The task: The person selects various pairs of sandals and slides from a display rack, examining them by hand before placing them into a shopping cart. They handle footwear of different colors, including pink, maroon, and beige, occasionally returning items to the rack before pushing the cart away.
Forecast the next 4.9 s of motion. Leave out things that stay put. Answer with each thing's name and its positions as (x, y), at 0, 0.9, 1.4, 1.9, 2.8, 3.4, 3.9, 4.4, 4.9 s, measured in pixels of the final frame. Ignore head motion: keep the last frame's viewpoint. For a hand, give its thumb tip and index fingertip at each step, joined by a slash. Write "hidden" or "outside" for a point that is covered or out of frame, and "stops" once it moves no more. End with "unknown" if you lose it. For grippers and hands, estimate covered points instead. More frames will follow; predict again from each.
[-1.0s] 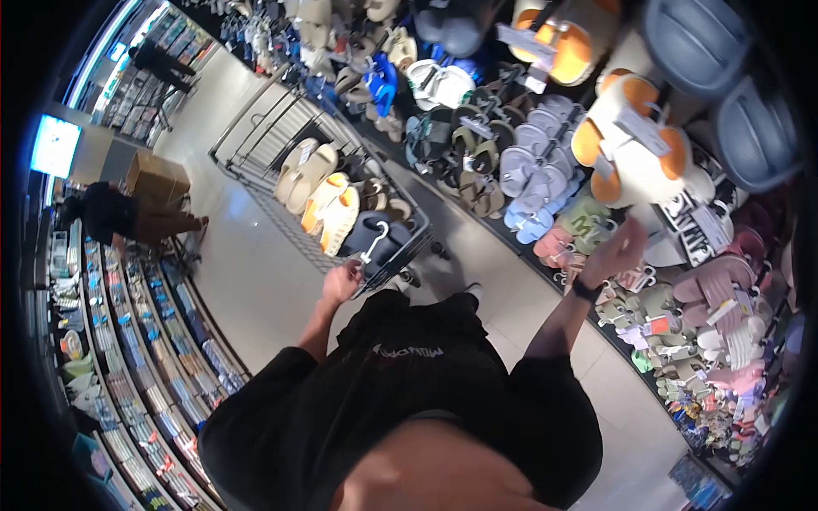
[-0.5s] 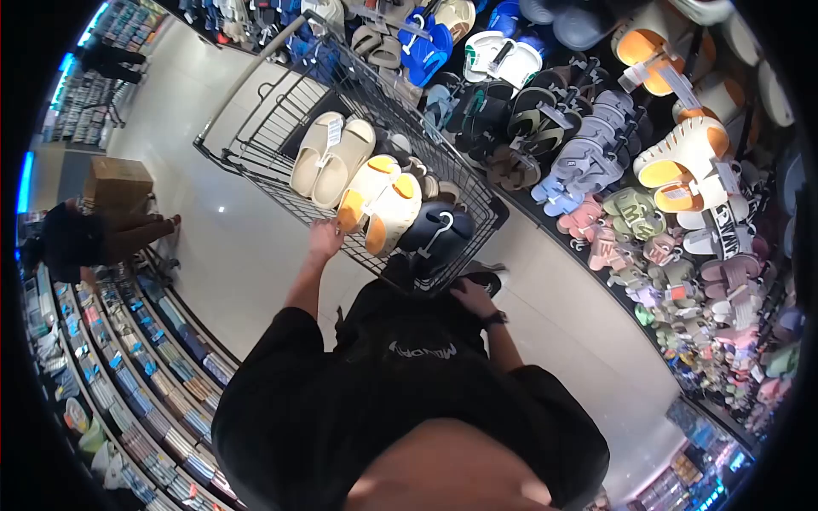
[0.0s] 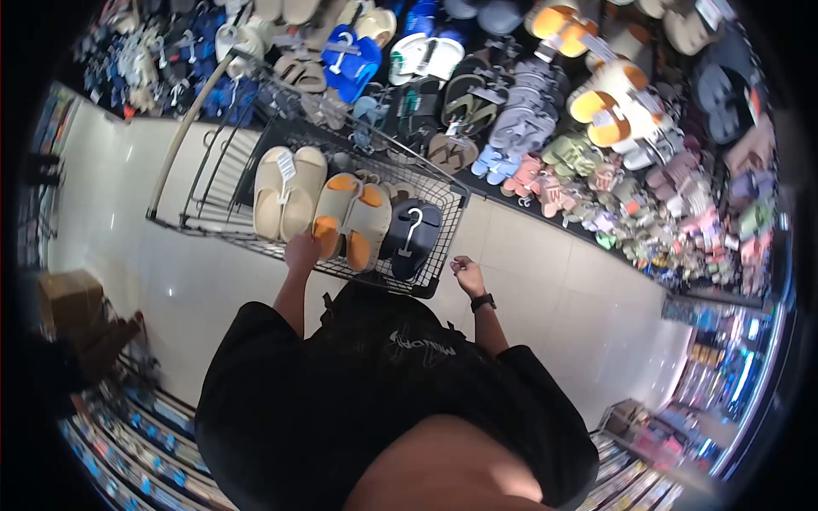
white and orange slides: (351, 220) (351, 220) (351, 220) (351, 220) (343, 218) (340, 217) (462, 109) (561, 66) (579, 73)
left hand: (316, 238)/(311, 240) (312, 238)/(306, 237) (282, 212)/(281, 214) (288, 198)/(273, 200) (266, 233)/(260, 230) (305, 244)/(299, 248) (321, 248)/(311, 249) (319, 247)/(311, 247) (315, 246)/(307, 245)
right hand: (451, 266)/(453, 262) (374, 412)/(372, 405) (367, 355)/(365, 351) (372, 319)/(376, 319) (345, 185)/(355, 188) (344, 187)/(349, 188) (495, 100)/(496, 108) (591, 66)/(590, 64) (618, 57)/(613, 57)

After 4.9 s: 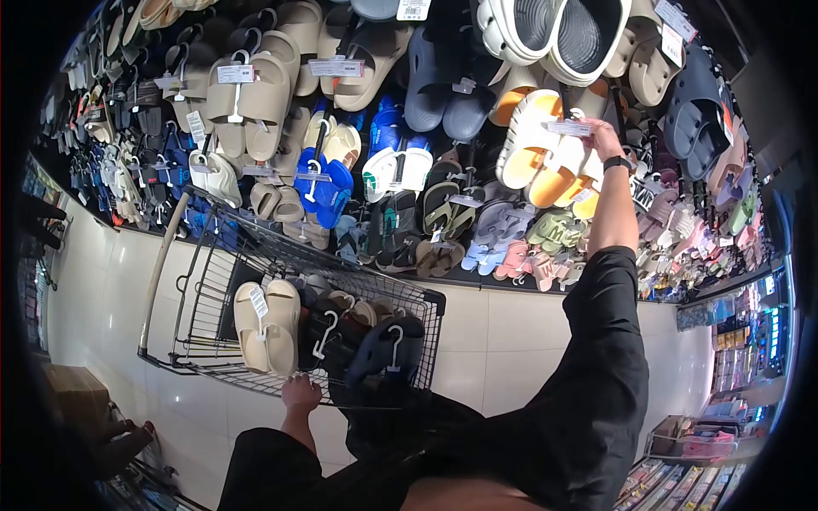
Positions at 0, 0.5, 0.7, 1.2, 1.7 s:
white and orange slides: (547, 149) (532, 142) (525, 140) (536, 151) (536, 151)
wire shopping cart: (300, 310) (294, 309) (284, 317) (266, 327) (267, 325)
left hand: (314, 386)/(306, 384) (309, 384)/(301, 382) (305, 383)/(298, 383) (297, 379)/(290, 378) (298, 373)/(292, 373)
right hand: (583, 119)/(578, 120) (563, 91)/(574, 96) (558, 96)/(575, 91) (338, 296)/(336, 287) (305, 285)/(304, 275)

